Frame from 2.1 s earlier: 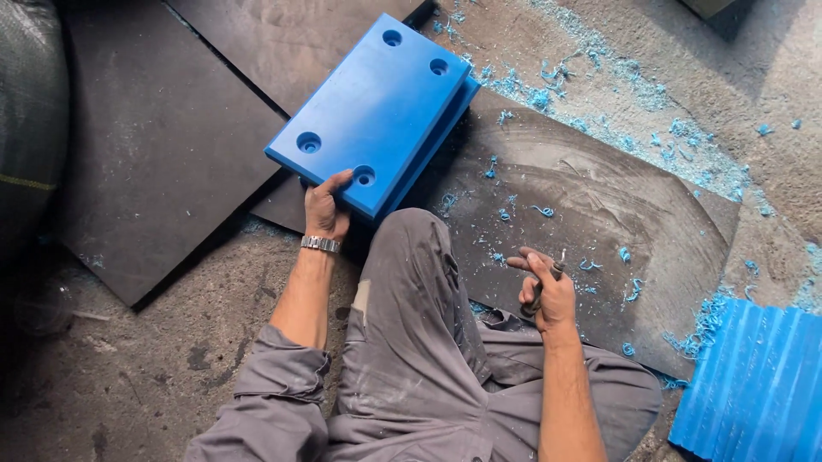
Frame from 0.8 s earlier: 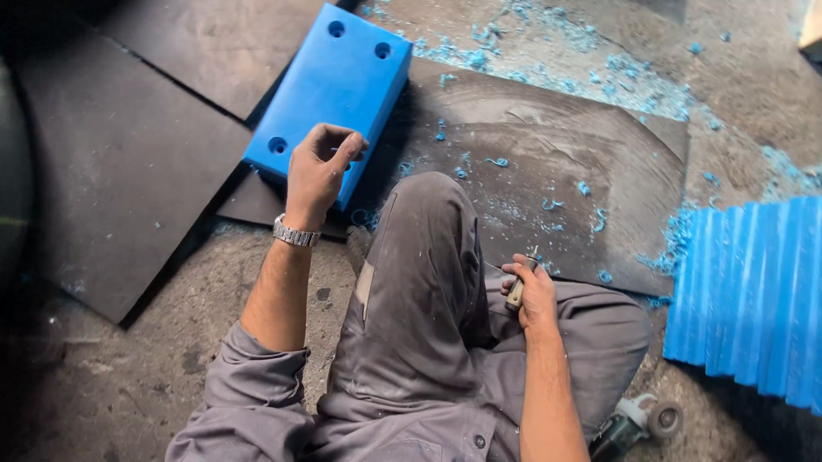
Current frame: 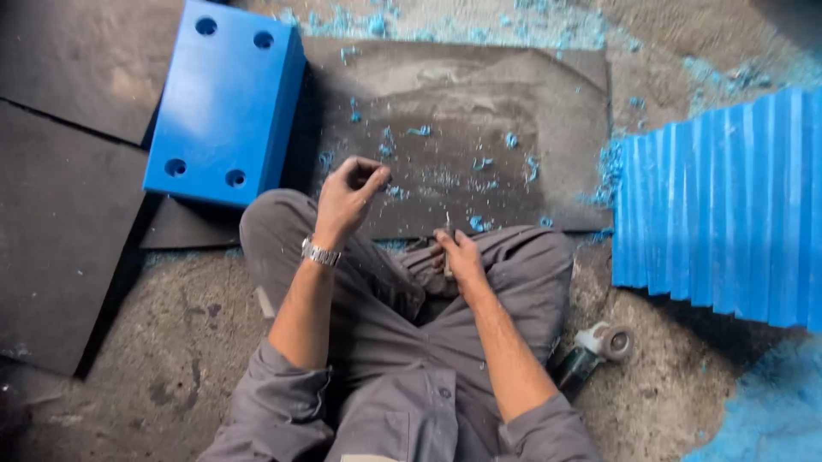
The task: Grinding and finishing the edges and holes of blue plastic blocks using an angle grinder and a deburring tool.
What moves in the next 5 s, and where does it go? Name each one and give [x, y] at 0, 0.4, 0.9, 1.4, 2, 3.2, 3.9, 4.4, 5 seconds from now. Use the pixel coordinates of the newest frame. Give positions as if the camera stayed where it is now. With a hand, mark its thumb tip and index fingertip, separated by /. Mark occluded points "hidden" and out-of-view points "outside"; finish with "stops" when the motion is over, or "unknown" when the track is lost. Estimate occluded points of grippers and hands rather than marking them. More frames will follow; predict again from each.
hand deburring tool: [450, 252] [452, 216] [424, 213] [442, 215] stops
rough-edged blue plastic block with four holes: hidden hidden hidden outside outside [451, 171] [436, 155] [462, 171] [465, 174]
angle grinder: [588, 355] [588, 355] [588, 355] [588, 355] [588, 355] [588, 355] [559, 362] [574, 357] [597, 251]
left hand: [387, 181]/[382, 181] [409, 181]/[405, 185] [404, 200]/[395, 201] [418, 210]/[410, 209] [473, 238]/[463, 234] [383, 175]/[364, 156] [360, 146]/[343, 131] [387, 165]/[368, 144] [392, 174]/[375, 152]
right hand: [440, 241]/[436, 246] [449, 220]/[449, 203] [431, 225]/[431, 201] [667, 247]/[713, 241] [814, 248]/outside [508, 200]/[515, 170] [526, 371]/[559, 391] [553, 365]/[566, 369] [587, 266]/[579, 252]

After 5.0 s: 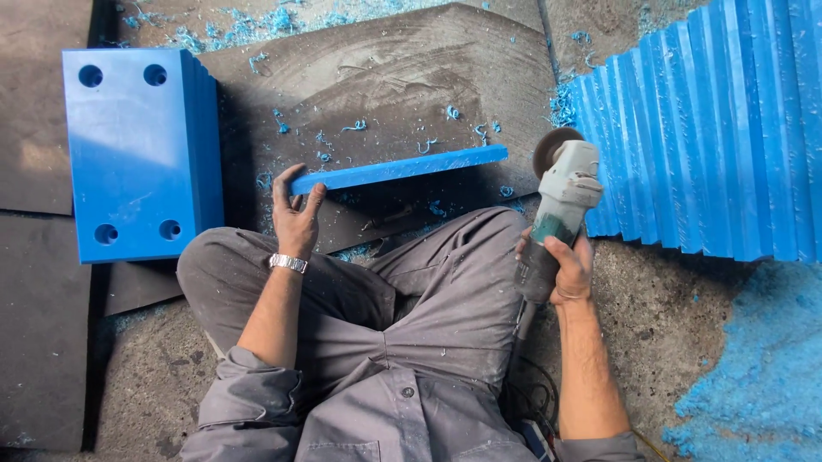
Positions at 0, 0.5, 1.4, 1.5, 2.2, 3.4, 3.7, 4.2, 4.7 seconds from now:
rough-edged blue plastic block with four holes: [398, 171] [392, 165] [391, 164] [390, 161] [390, 164] [385, 167] [378, 165] stops
angle grinder: [557, 218] [535, 201] [453, 205] [481, 201] [526, 208] [385, 219] [422, 219] [336, 225] [357, 225]
left hand: [325, 188]/[302, 167] [321, 185]/[304, 168] [320, 185]/[301, 169] [319, 184]/[301, 168] [320, 187]/[302, 169] [313, 203]/[298, 172] stops
right hand: [549, 238]/[541, 220] [509, 213]/[523, 204] [436, 230]/[457, 206] [461, 221]/[481, 203] [502, 221]/[517, 211] [375, 245]/[394, 221] [403, 240]/[420, 225] [330, 256]/[353, 224] [344, 253]/[369, 225]

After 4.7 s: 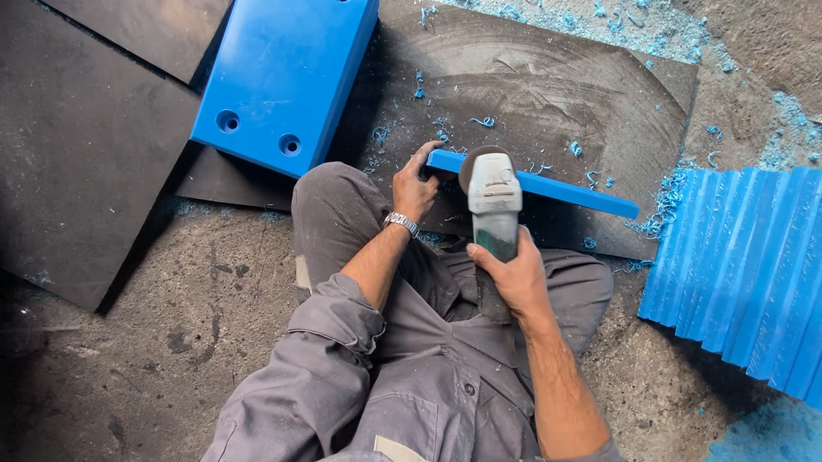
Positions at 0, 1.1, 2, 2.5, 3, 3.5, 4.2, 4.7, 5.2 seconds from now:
rough-edged blue plastic block with four holes: [532, 185] [534, 192] [574, 181] [576, 183] [578, 196] [567, 195] [564, 191] stops
angle grinder: [493, 228] [483, 241] [678, 352] [654, 349] [660, 331] [654, 321] [615, 305] [537, 277] [549, 281]
left hand: [436, 174]/[437, 139] [450, 179]/[443, 148] [549, 180]/[539, 151] [614, 196]/[632, 182] [535, 199]/[544, 163] [527, 204]/[535, 182] [527, 198]/[534, 180] [530, 202]/[526, 172] [533, 204]/[530, 173]
right hand: [470, 247]/[495, 231] [473, 252]/[477, 236] [671, 363]/[669, 333] [642, 364]/[628, 335] [642, 341]/[630, 319] [632, 329]/[630, 308] [594, 320]/[594, 292] [509, 304]/[538, 261] [520, 305]/[540, 270]

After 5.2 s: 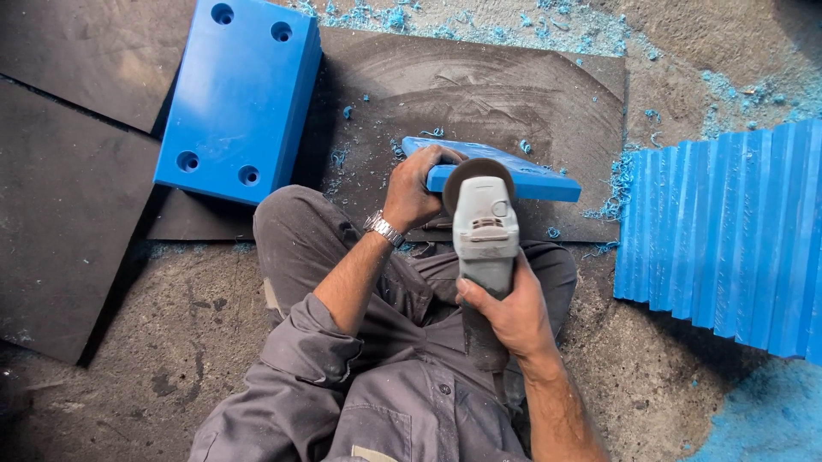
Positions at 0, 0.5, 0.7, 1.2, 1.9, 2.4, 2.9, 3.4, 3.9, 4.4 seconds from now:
rough-edged blue plastic block with four holes: [491, 171] [491, 172] [492, 172] [490, 179] [494, 158] [461, 190] [463, 193] stops
angle grinder: [485, 257] [605, 288] [575, 293] [494, 292] [638, 333] [602, 315] [586, 287] [583, 267] [583, 256] [512, 247]
left hand: [466, 191]/[456, 162] [460, 192]/[458, 167] [460, 194]/[461, 169] [469, 210]/[462, 183] [484, 160]/[497, 143] [512, 204]/[523, 192] [405, 194]/[412, 167] [411, 197]/[414, 179] [404, 192]/[415, 178] [402, 193]/[412, 176]
right hand: [461, 283]/[479, 249] [592, 292]/[591, 277] [559, 317]/[547, 300] [481, 307]/[482, 282] [641, 330]/[627, 313] [596, 324]/[592, 297] [572, 283]/[576, 277] [568, 264]/[578, 257] [567, 254]/[576, 248] [494, 256]/[510, 240]

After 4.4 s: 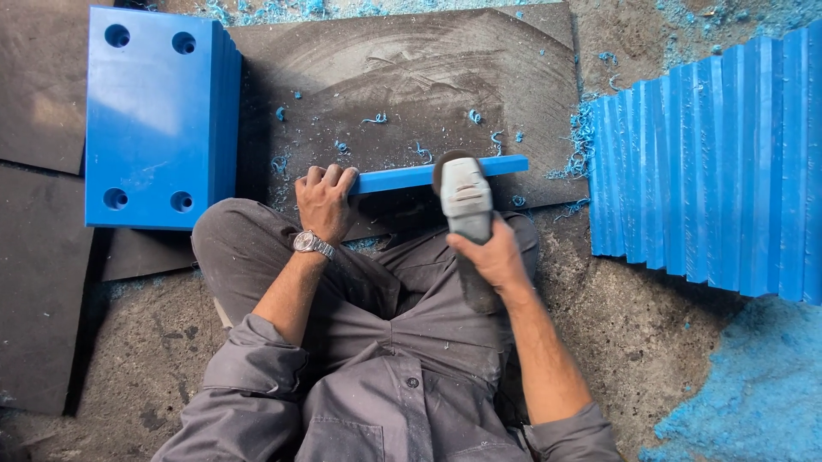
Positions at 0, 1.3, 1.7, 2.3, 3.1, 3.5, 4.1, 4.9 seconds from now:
rough-edged blue plastic block with four holes: [416, 177] [430, 170] [433, 169] [431, 169] [433, 171] [435, 174] [432, 145] [433, 165]
angle grinder: [469, 225] [397, 225] [402, 225] [549, 216] [382, 244] [577, 222] [597, 279] [557, 254]
left hand: [348, 189]/[354, 170] [341, 195]/[338, 166] [343, 197]/[342, 166] [345, 192]/[344, 169] [351, 197]/[344, 173] [351, 196]/[346, 175] [463, 148]/[475, 117] [392, 191]/[398, 155]
right hand: [450, 238]/[468, 217] [377, 243]/[397, 215] [384, 238]/[402, 217] [532, 213]/[541, 206] [361, 249]/[377, 236] [570, 203]/[569, 206] [587, 283]/[586, 260] [537, 264]/[543, 239]

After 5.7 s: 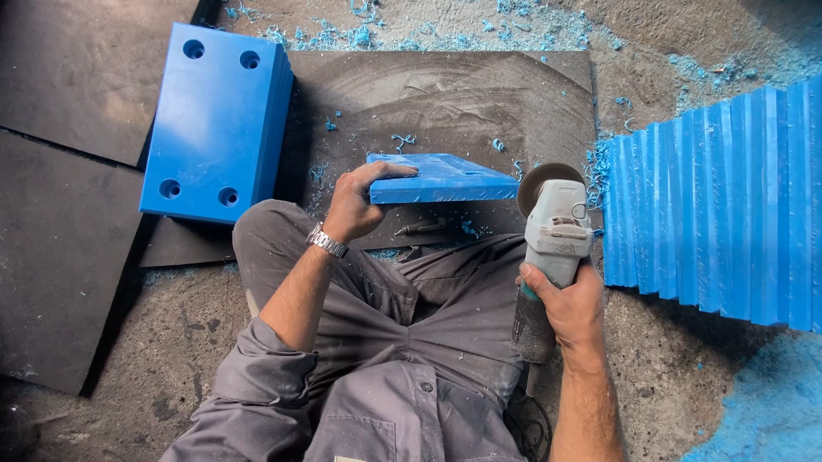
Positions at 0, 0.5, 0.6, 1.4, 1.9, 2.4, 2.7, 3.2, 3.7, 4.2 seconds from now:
rough-edged blue plastic block with four holes: [439, 178] [435, 177] [435, 177] [435, 174] [446, 178] [432, 179] [431, 182] [433, 186] stops
angle grinder: [554, 259] [502, 259] [486, 258] [460, 257] [441, 257] [567, 269] [499, 301] [483, 308] [513, 334] [438, 325]
left hand: [400, 193]/[412, 172] [400, 196]/[410, 173] [394, 198]/[409, 172] [384, 194]/[404, 167] [394, 200]/[398, 170] [405, 201]/[406, 177] [406, 209]/[405, 180] [410, 219]/[403, 186] [403, 238]/[400, 196] [407, 252]/[407, 198]
right hand: [525, 268]/[541, 252] [473, 274]/[504, 242] [459, 276]/[487, 242] [433, 275]/[461, 237] [415, 281]/[445, 239] [544, 271]/[557, 255] [488, 317]/[496, 288] [462, 321]/[470, 294] [508, 345]/[507, 321] [420, 341]/[430, 309]

